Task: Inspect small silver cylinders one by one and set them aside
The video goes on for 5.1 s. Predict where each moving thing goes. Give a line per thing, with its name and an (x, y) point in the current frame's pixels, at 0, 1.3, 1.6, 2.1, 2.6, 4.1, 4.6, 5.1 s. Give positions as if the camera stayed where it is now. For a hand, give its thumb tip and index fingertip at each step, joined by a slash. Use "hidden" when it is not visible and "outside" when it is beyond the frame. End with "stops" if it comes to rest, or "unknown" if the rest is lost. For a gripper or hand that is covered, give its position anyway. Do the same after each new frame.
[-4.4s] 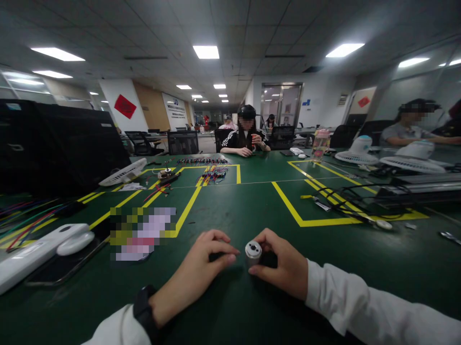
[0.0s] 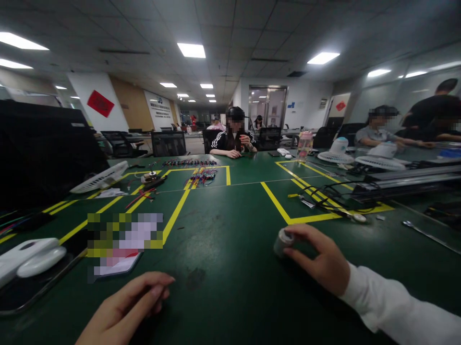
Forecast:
small silver cylinder: (284, 242) (237, 268) (236, 268) (247, 262) (336, 228) (367, 229) stops
left hand: (161, 283)/(170, 281) (235, 259)/(239, 263) (236, 261)/(239, 261) (230, 270)/(240, 267) (234, 281)/(242, 275) (178, 264)/(181, 262) stops
right hand: (291, 250)/(287, 230) (241, 288)/(236, 262) (241, 288)/(234, 262) (253, 273)/(248, 253) (334, 230)/(340, 217) (377, 218)/(373, 214) unknown

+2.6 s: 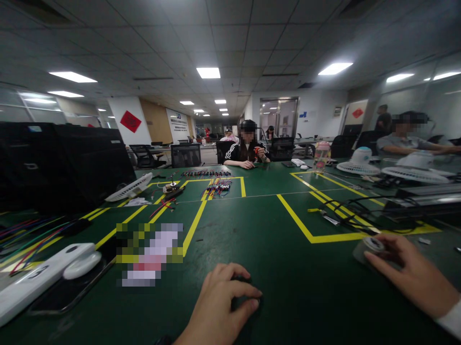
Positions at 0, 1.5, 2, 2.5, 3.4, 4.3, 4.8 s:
small silver cylinder: (368, 251) (409, 255) (408, 255) (408, 255) (262, 282) (299, 261) (392, 255)
left hand: (257, 304)/(266, 298) (201, 280)/(203, 277) (200, 281)/(200, 278) (199, 280)/(202, 278) (262, 281)/(266, 272) (252, 282)/(260, 274) (189, 276)/(191, 275)
right hand: (367, 253)/(373, 238) (421, 242)/(414, 236) unknown

